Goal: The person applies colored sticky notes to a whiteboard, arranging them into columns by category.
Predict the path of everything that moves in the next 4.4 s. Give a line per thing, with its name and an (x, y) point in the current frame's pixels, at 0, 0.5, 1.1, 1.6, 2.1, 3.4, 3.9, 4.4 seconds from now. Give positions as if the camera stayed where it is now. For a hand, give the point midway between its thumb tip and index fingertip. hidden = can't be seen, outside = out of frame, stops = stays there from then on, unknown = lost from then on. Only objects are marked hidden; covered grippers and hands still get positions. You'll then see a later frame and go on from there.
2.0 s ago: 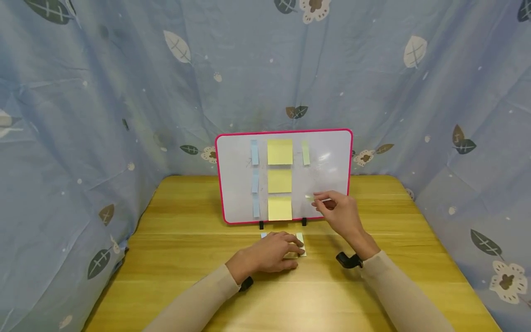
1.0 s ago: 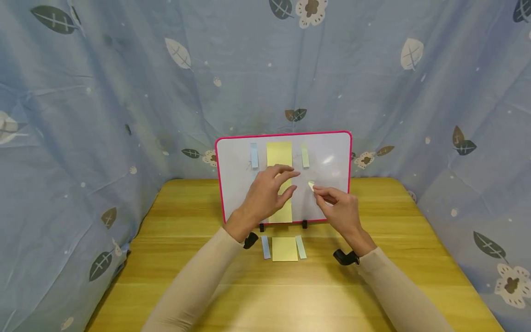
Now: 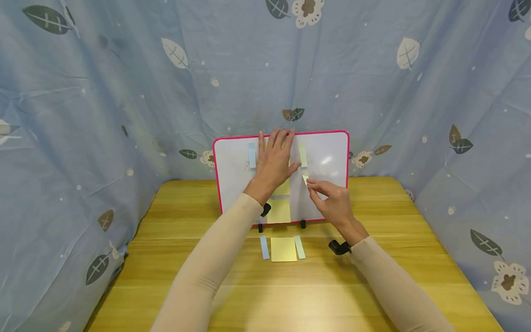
right hand: (306, 188) (305, 188) (305, 187) (304, 189) (304, 191) (305, 203) (306, 212) (302, 220)

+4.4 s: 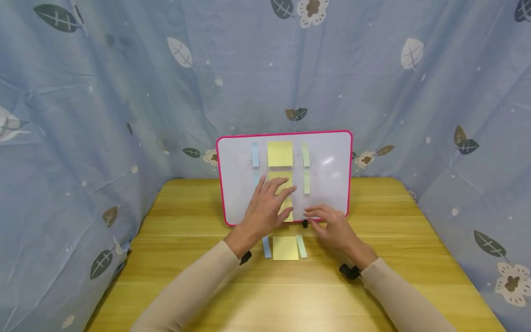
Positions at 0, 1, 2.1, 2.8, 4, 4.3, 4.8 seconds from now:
narrow light green sticky note: (301, 246) (301, 246) (301, 246) (302, 247) (303, 231) (304, 228) (308, 223)
left hand: (292, 198) (293, 233) (289, 254) (293, 255) (299, 261) stops
right hand: (305, 219) (295, 238) (298, 253) (300, 244) (305, 227) (306, 223) (311, 217)

